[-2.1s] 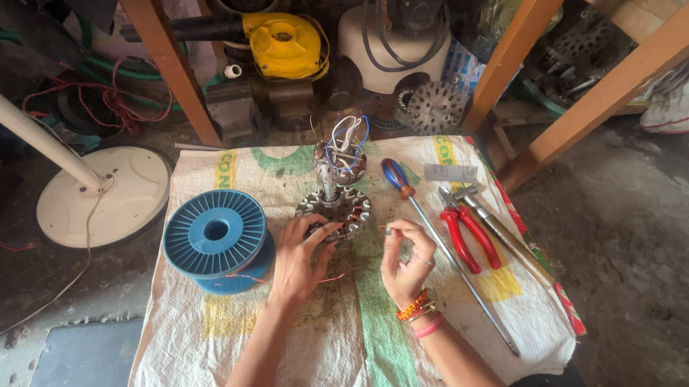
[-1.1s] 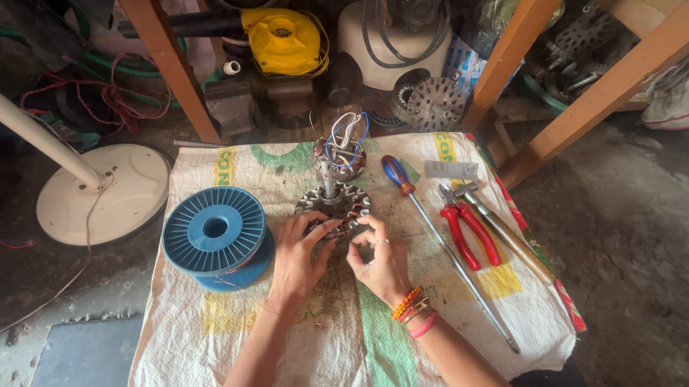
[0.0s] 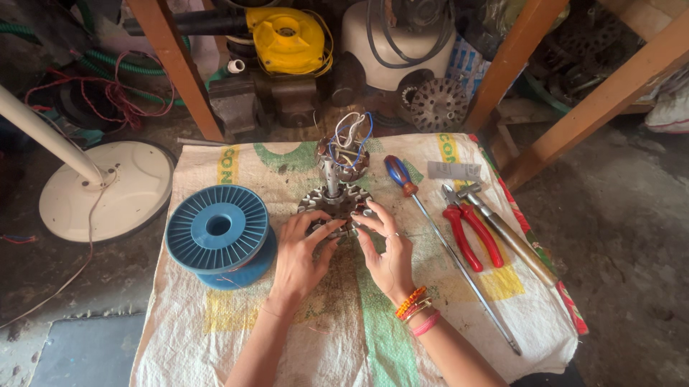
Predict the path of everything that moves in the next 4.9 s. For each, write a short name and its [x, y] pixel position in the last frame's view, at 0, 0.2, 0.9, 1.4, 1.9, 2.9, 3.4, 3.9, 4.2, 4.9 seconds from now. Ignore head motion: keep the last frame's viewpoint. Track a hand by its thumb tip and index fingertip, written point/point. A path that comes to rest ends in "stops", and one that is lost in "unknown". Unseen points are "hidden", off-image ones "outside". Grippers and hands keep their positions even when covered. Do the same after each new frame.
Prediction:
thin copper wire strand: [353, 224] [352, 226] [384, 223] [355, 223] [351, 233] [377, 230] [358, 229] [348, 239] [362, 234] [364, 225]
right hand: [361, 231]/[370, 201] [358, 229]/[363, 203] [400, 225]/[415, 211] [363, 230]/[380, 198] [360, 238]/[364, 211] [398, 223]/[414, 210] [366, 230]/[371, 215] [355, 241]/[367, 218] [370, 232]/[379, 211] [373, 227]/[403, 196]

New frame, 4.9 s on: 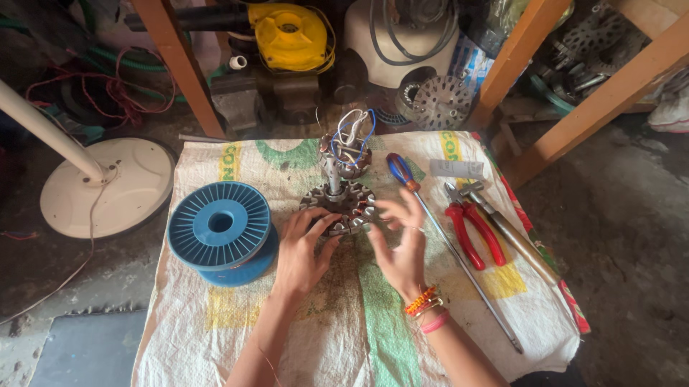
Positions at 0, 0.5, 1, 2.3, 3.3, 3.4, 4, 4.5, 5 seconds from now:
thin copper wire strand: [366, 223] [352, 231] [377, 222] [364, 232] [357, 230] [352, 235] [401, 221] [379, 218] [385, 217]
right hand: [374, 225]/[405, 194] [358, 236]/[357, 214] [388, 221]/[389, 209] [371, 232]/[374, 222] [367, 229]/[369, 210] [360, 234]/[363, 215] [425, 213]/[449, 201] [387, 219]/[401, 193] [399, 218]/[416, 199]

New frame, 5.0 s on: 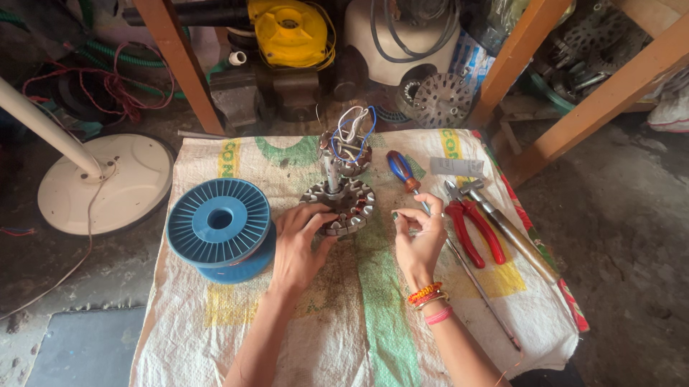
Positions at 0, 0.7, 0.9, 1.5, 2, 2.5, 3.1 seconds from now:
thin copper wire strand: [384, 215] [360, 237] [345, 250] [369, 232] [351, 237] [377, 227] [379, 222]
left hand: [333, 239]/[332, 215] [299, 239]/[312, 216] [301, 239]/[310, 215] [332, 239]/[327, 208] [331, 235]/[335, 208] [327, 237]/[338, 210] [322, 239]/[332, 211]
right hand: [398, 216]/[416, 197] [367, 235]/[377, 211] [353, 261]/[355, 234] [381, 230]/[388, 211] [357, 239]/[362, 223] [388, 221]/[396, 217] [396, 220]/[410, 211]

